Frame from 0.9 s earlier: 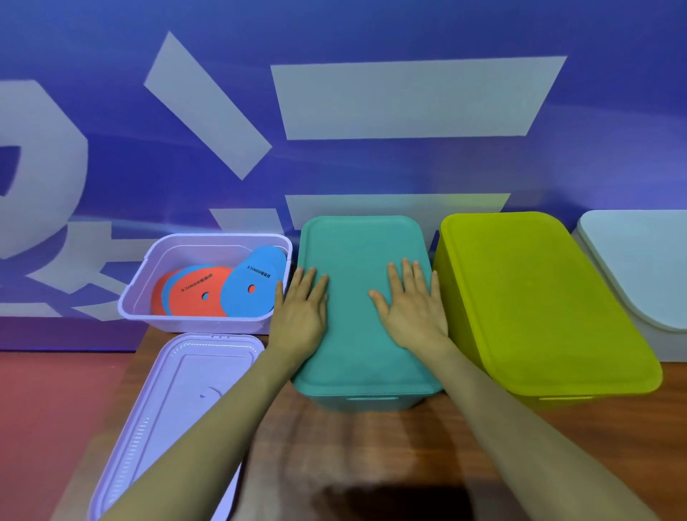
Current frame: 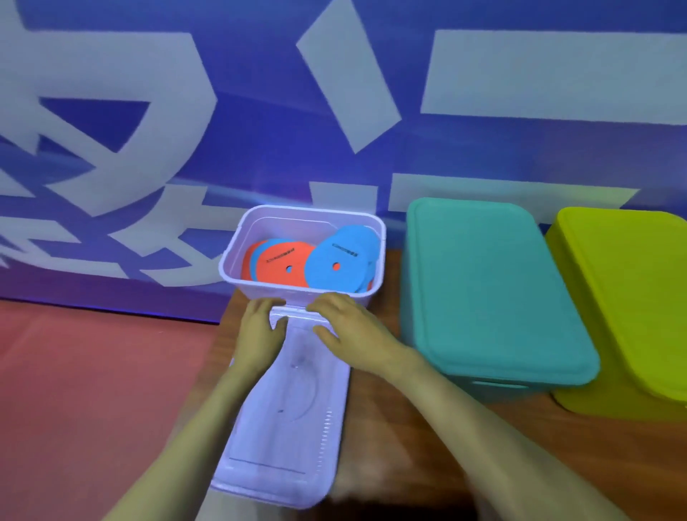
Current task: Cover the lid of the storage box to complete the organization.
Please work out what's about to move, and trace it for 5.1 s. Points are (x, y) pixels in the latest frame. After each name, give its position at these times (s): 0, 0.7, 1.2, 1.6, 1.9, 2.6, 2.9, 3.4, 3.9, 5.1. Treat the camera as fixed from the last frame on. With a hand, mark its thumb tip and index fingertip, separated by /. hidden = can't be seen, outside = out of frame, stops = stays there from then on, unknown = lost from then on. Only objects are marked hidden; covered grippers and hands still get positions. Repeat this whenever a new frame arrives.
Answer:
purple plastic lid with handle: (284, 406) (247, 396) (153, 317) (214, 270) (238, 257) (289, 240) (293, 241) stops
left hand: (278, 322)/(280, 306) (213, 374)/(211, 360) (176, 293)/(173, 296) (186, 282)/(184, 263) (223, 307)/(221, 276) (231, 242)/(223, 230) (239, 242)/(232, 230) (238, 245)/(234, 235) (239, 243)/(232, 232) (286, 251)/(286, 239)
right hand: (318, 325)/(312, 304) (236, 371)/(246, 351) (171, 345)/(161, 311) (259, 240)/(259, 217) (283, 220)/(279, 198) (350, 220)/(377, 218) (348, 224)/(379, 224) (354, 223)/(386, 225) (354, 231)/(386, 238) (312, 247)/(330, 226)

